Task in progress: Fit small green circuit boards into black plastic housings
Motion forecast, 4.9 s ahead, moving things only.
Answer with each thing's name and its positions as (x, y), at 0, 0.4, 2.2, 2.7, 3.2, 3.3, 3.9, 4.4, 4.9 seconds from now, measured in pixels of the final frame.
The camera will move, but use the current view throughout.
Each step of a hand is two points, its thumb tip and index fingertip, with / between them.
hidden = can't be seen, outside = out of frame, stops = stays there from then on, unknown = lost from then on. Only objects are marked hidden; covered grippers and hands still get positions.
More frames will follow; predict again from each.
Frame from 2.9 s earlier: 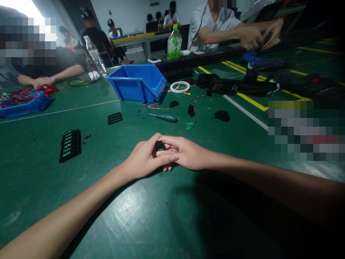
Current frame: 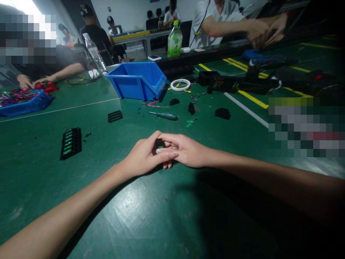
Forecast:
black plastic housing with green circuit board: (160, 145) (159, 145) hidden hidden hidden hidden hidden (139, 160) (143, 155)
left hand: (175, 156)/(169, 148) (176, 153)/(169, 148) (152, 107)/(150, 114) (153, 121)/(147, 115) (153, 125)/(148, 119) (153, 129)/(148, 122) (151, 168)/(147, 160) (147, 164)/(147, 162) (149, 156)/(151, 157)

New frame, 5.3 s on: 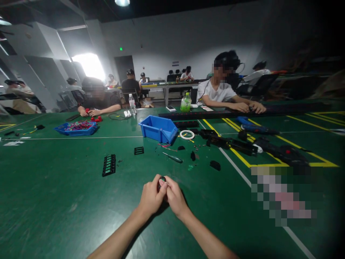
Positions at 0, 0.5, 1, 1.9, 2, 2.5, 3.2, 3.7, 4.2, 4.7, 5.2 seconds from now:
left hand: (166, 182)/(165, 186) (168, 183)/(165, 189) (168, 180)/(166, 184) (169, 186)/(169, 180) (169, 186)/(169, 180) (169, 186)/(169, 181) stops

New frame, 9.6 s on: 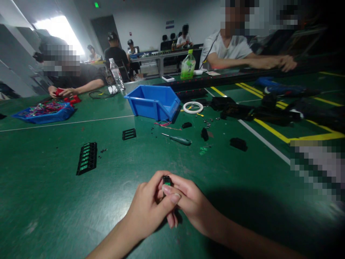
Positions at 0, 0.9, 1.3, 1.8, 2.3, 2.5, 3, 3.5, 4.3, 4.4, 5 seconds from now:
black plastic housing with green circuit board: (167, 183) (167, 183) (167, 183) (167, 183) (167, 183) (167, 183) (167, 183) (167, 183) (167, 159) (165, 151) (167, 150)
left hand: (177, 193)/(176, 181) (178, 193)/(176, 182) (178, 193)/(176, 182) (178, 193)/(177, 182) (177, 193)/(176, 182) (177, 193)/(176, 182) (178, 194)/(176, 182) (177, 192)/(176, 182) (180, 165)/(177, 163) (179, 157)/(176, 157) (178, 154)/(176, 153)
right hand: (161, 186)/(157, 193) (161, 188)/(156, 193) (161, 187)/(157, 193) (162, 188)/(159, 195) (162, 188)/(158, 194) (161, 188)/(158, 194) (161, 188)/(158, 193) (160, 187)/(156, 192) (161, 164)/(159, 166) (161, 157)/(160, 160) (164, 153)/(160, 156)

